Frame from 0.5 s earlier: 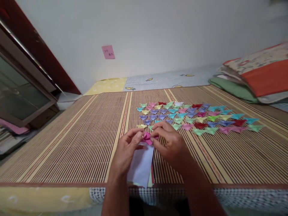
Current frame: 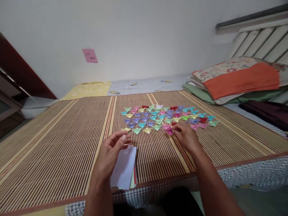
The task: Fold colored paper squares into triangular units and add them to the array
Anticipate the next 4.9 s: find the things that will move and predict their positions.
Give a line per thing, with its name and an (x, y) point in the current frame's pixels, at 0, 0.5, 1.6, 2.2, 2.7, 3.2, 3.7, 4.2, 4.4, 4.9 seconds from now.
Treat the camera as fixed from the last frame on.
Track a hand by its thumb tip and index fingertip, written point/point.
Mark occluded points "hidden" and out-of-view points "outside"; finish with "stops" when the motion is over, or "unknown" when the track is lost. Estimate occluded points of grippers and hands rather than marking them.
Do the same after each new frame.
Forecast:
bright pink folded paper unit: (168, 130) (163, 134) stops
lavender paper square: (123, 167) (123, 167) (123, 167) (123, 167) (123, 167) (123, 167) (123, 167) (118, 170) (136, 172) hidden
left hand: (127, 134)/(128, 133) (127, 135)/(128, 134) (124, 135)/(125, 134) (123, 136)/(125, 134) (123, 135)/(125, 134) (120, 135)/(121, 135) (88, 138)/(91, 135) outside/(82, 205) outside/(81, 215) outside/(139, 208)
right hand: (173, 131)/(172, 132) (167, 132)/(165, 135) (169, 133)/(165, 135) (165, 134)/(165, 137) (169, 132)/(167, 135) (172, 130)/(168, 131) (149, 152)/(148, 153) (138, 148)/(142, 150) (148, 146)/(151, 144) (173, 187)/(167, 174)

